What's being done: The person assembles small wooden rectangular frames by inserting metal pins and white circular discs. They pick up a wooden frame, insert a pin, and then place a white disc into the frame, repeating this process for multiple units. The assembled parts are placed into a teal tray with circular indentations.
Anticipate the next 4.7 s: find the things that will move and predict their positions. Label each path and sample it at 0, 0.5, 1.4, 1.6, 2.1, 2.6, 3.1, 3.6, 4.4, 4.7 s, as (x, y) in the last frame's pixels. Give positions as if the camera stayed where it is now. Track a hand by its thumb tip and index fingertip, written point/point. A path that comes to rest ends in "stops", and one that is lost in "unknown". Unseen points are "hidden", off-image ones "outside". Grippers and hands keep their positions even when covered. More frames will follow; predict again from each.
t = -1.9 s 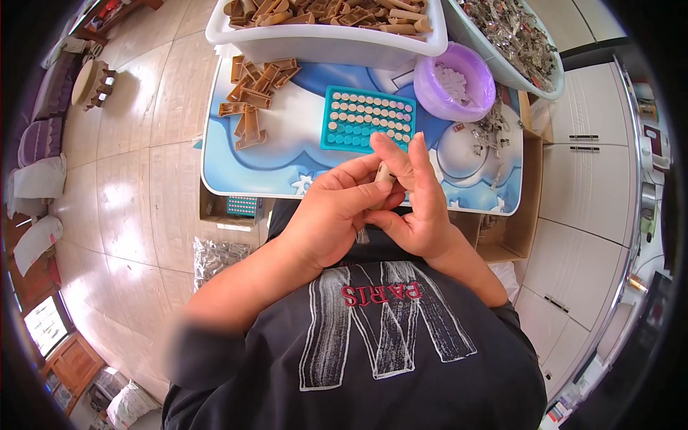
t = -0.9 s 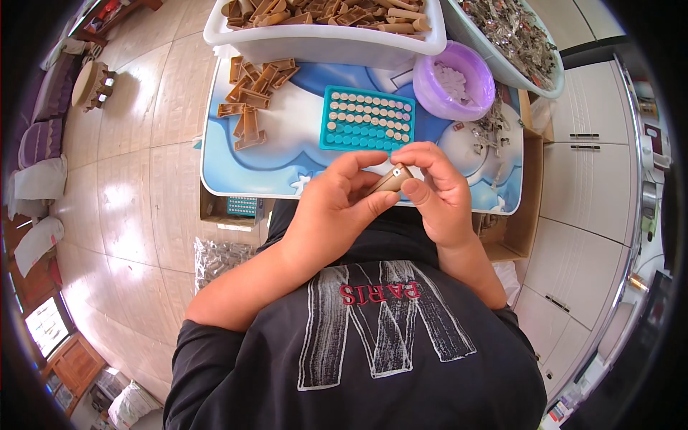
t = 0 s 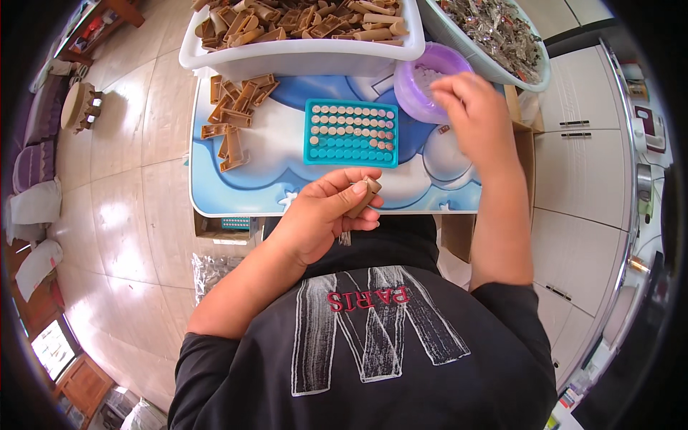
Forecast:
brown cylindrical casing with LED wire: (363, 197) (355, 194) (350, 186) (347, 185) (353, 192) (354, 193) (356, 196) (358, 196) (400, 199) (485, 183)
small white plastic tab: hidden hidden hidden (380, 177) (364, 184) (368, 185) (367, 188) (370, 185) (419, 192) (500, 183)
left hand: (360, 181)/(376, 175) (352, 177)/(367, 172) (335, 167)/(363, 163) (332, 164)/(359, 160) (341, 172)/(360, 173) (346, 172)/(363, 178) (347, 174)/(367, 175) (350, 176)/(370, 175) (277, 164)/(264, 145) (268, 147)/(254, 113)
right hand: (438, 97)/(436, 91) (435, 77)/(432, 76) (386, 170)/(381, 152) (387, 178)/(383, 173) (375, 186)/(380, 180) (374, 188)/(381, 180) (374, 189)/(380, 184) (376, 190)/(382, 186) (421, 177)/(402, 174) (510, 173)/(489, 165)

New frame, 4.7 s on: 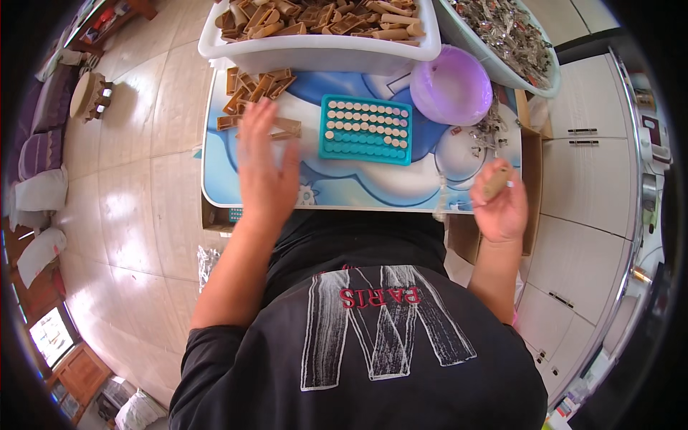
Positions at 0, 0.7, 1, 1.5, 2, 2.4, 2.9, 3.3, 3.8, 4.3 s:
brown casing base half: hidden (233, 121) (335, 222) (369, 250) (352, 226) (348, 223) (349, 224) (347, 230) (352, 243) (341, 204)
small circuit board with LED wire bundle: hidden hidden hidden hidden (450, 212) (380, 191) (380, 191) (380, 196) (398, 176) (368, 230)
left hand: (282, 141)/(269, 107) (224, 129)/(230, 117) (334, 207)/(341, 205) (371, 235)/(386, 233) (378, 190)/(387, 187) (372, 186)/(378, 187) (373, 182)/(376, 187) (378, 197)/(375, 200) (387, 218)/(387, 223) (341, 172)/(350, 162)
right hand: (519, 174)/(499, 166) (538, 202)/(537, 203) (492, 175)/(500, 178) (492, 182)/(493, 174) (452, 194)/(445, 189) (389, 198)/(390, 188) (391, 196)/(397, 190) (391, 196)/(393, 188) (406, 173)/(411, 170) (370, 217)/(373, 217)

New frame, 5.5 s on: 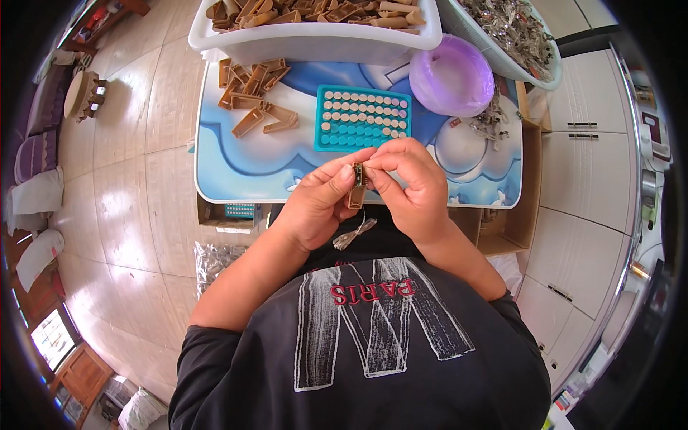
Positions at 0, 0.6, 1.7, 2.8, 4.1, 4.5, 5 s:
brown casing base half: (356, 188) (355, 190) (349, 177) stops
small circuit board with LED wire bundle: (358, 175) (356, 173) (350, 168) (345, 164) stops
silver button battery: (386, 131) (386, 131) (386, 131) (386, 131) (350, 162) hidden hidden
silver button battery: (394, 133) (394, 133) (394, 133) (394, 133) (389, 127) (360, 155) (350, 161)
left hand: (350, 166)/(371, 152) (354, 170)/(366, 155) (341, 160)/(352, 151) (336, 157)/(346, 149) stops
right hand: (371, 171)/(377, 168) (368, 174)/(374, 170) (367, 181)/(375, 178) (388, 164)/(392, 154) (393, 134)/(395, 126) (368, 157)/(377, 154) (370, 160)/(370, 150)

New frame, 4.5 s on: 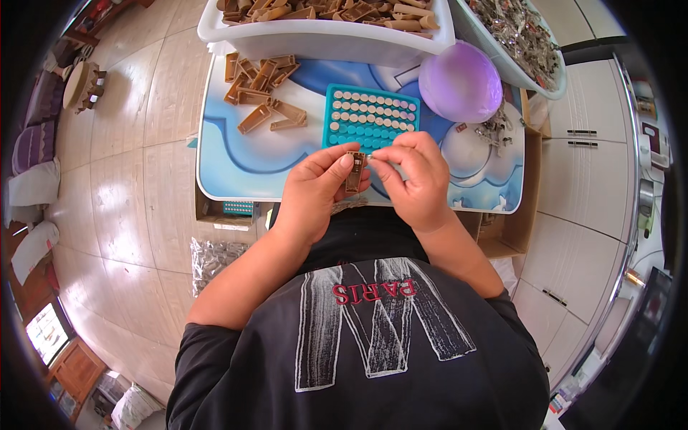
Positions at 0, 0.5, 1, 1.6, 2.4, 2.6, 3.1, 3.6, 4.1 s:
brown casing base half: (354, 173) (354, 174) (353, 173) (354, 173) (336, 180) (325, 182) (323, 182) (349, 185) (368, 182)
small circuit board with LED wire bundle: (356, 161) (356, 162) (356, 161) (357, 161) (334, 169) (329, 171) (327, 172) (352, 174) (372, 172)
brown casing cover half: (285, 125) (285, 125) (285, 125) (285, 125) (285, 125) (285, 125) (295, 118) (437, 172) (442, 174)
silver button battery: (410, 137) (410, 137) (407, 131) (370, 155) hidden hidden hidden hidden hidden
left hand: (346, 155)/(356, 148) (346, 156)/(356, 149) (346, 154)/(356, 147) (347, 155)/(356, 149) (333, 160)/(342, 154) (321, 162)/(331, 157) (320, 163)/(332, 158) (348, 165)/(357, 163) (368, 162)/(377, 157)
right hand: (377, 159)/(386, 156) (378, 162)/(378, 152) (412, 137)/(416, 128) (377, 157)/(388, 154) (354, 161)/(356, 155) (329, 136)/(328, 126) (316, 111)/(311, 104) (450, 162)/(441, 157) (432, 185)/(455, 156)

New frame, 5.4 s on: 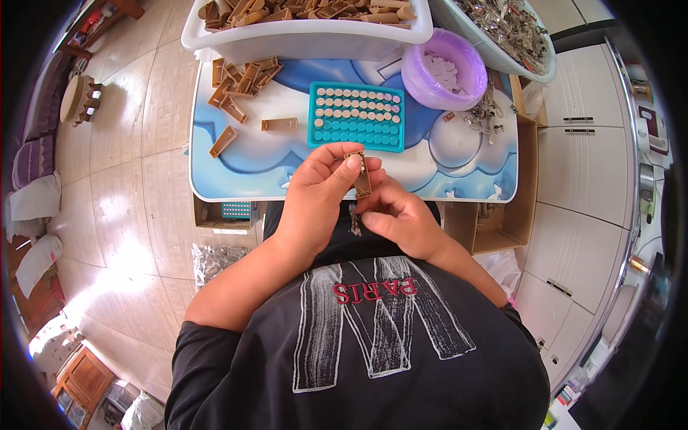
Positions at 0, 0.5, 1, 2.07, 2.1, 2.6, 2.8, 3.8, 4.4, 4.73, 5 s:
brown casing base half: (360, 174) (356, 172) (358, 175) (358, 180) (359, 179) (359, 180) (360, 182) (367, 183) (362, 185) (372, 197) (380, 190)
brown casing cover half: hidden (398, 204) (393, 205) (435, 144) (432, 145) (431, 136) (428, 135) (381, 179) (370, 182) (375, 190) (380, 187)
left hand: (352, 155)/(360, 148) (349, 153)/(357, 146) (355, 160)/(361, 154) (353, 159)/(362, 154) (353, 159)/(363, 154) (356, 159)/(364, 152) (355, 161)/(364, 152) (356, 165)/(375, 160) (361, 168)/(375, 160) (372, 178)/(380, 166) (360, 165)/(377, 171)
right hand: (365, 220)/(361, 211) (371, 201)/(387, 197) (369, 204)/(368, 194) (432, 159)/(437, 138) (430, 159)/(433, 139) (428, 143)/(452, 127) (419, 139)/(440, 126) (382, 205)/(397, 139) (373, 209)/(385, 143) (379, 190)/(379, 164) (396, 167)/(387, 171)

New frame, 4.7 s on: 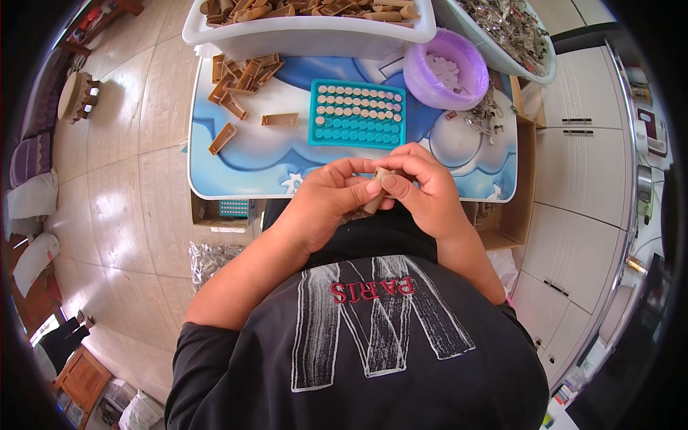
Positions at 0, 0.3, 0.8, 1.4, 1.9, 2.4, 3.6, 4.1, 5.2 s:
brown casing base half: (373, 196) (381, 189) (384, 181) (386, 178) (365, 191) (361, 187) (358, 182) (362, 185) (362, 186)
brown casing cover half: (377, 189) (382, 186) (385, 177) (387, 175) (367, 190) (363, 186) (359, 181) (365, 184) (364, 185)
left hand: (374, 177)/(381, 164) (362, 164)/(379, 170) (379, 183)/(376, 181) (378, 196)/(367, 176) (365, 172)/(376, 174) (358, 165)/(370, 167) (346, 160)/(371, 159) (351, 162)/(376, 161) (356, 163)/(374, 170)
right hand: (381, 188)/(380, 163) (398, 166)/(388, 170) (403, 167)/(392, 162) (407, 172)/(392, 157) (446, 105)/(443, 95) (442, 68)/(434, 65) (382, 173)/(389, 169) (375, 179)/(388, 172) (378, 179)/(385, 176)

